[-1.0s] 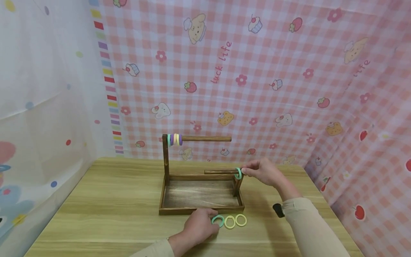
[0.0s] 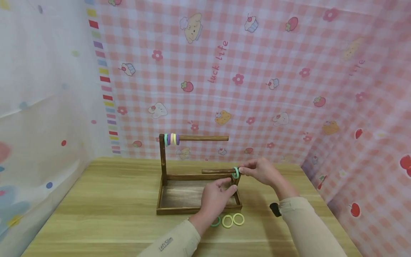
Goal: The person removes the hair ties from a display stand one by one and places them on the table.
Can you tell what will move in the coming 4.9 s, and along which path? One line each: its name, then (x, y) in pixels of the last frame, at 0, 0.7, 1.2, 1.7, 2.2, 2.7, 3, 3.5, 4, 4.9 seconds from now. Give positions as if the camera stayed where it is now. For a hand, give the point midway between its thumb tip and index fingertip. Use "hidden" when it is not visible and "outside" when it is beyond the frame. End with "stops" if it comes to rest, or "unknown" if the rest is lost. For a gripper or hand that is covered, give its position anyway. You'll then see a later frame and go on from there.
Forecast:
green hair tie: (236, 173) (236, 173) (237, 171) (234, 172) (226, 172) (217, 172) (209, 172) (204, 171) (195, 172) (193, 197)
left hand: (232, 180) (239, 174) (238, 173) (234, 174) (227, 174) (217, 175) (211, 175) (204, 175) (195, 176) (188, 195)

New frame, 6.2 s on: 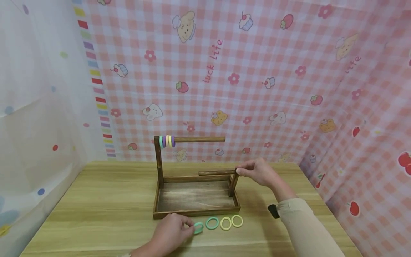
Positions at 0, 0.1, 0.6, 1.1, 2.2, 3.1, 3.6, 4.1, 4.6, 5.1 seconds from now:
left hand: (196, 224) (196, 225) (192, 225) (194, 221) (160, 162) (161, 135) stops
right hand: (234, 169) (234, 169) (234, 169) (234, 169) (234, 169) (213, 160) (193, 158) (179, 152) (172, 147) (170, 145)

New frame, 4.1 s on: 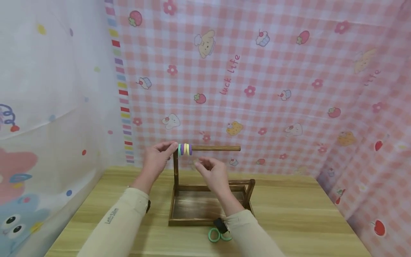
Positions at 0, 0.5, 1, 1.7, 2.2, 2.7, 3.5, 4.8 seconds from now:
purple hair tie: (191, 150) (191, 150) (191, 150) (190, 148) (190, 148) (195, 148) (202, 148) (210, 148)
right hand: (195, 159) (189, 154) (188, 152) (187, 151) (188, 151) (193, 151) (200, 151) (207, 151)

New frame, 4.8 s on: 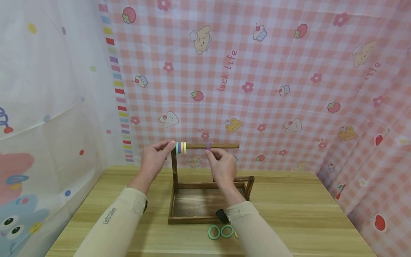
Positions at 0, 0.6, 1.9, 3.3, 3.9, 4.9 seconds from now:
purple hair tie: (208, 146) (210, 145) (216, 146) (229, 146) (236, 147) (244, 155)
right hand: (205, 149) (207, 149) (213, 149) (226, 150) (233, 149) (239, 159)

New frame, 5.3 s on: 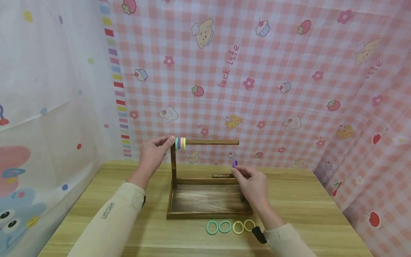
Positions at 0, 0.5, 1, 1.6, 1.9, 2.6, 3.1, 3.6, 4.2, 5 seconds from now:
purple hair tie: (234, 164) (206, 204) (198, 226) stops
right hand: (230, 168) (207, 207) (201, 227) (199, 227) (198, 227) (199, 224) (198, 221) (198, 211) (196, 188) (188, 152)

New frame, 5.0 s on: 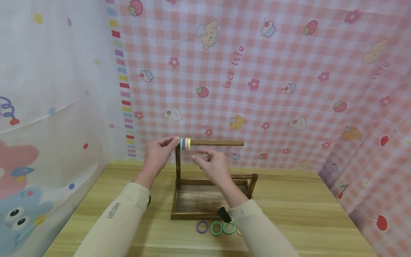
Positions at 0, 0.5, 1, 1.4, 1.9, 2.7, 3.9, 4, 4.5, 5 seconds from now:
yellow hair tie: (189, 143) (189, 143) (189, 143) (190, 144) (190, 144) (200, 143) (208, 143) (208, 143) (209, 143) (211, 142)
right hand: (193, 153) (189, 149) (187, 148) (187, 148) (187, 147) (197, 147) (203, 146) (204, 146) (205, 146) (208, 146)

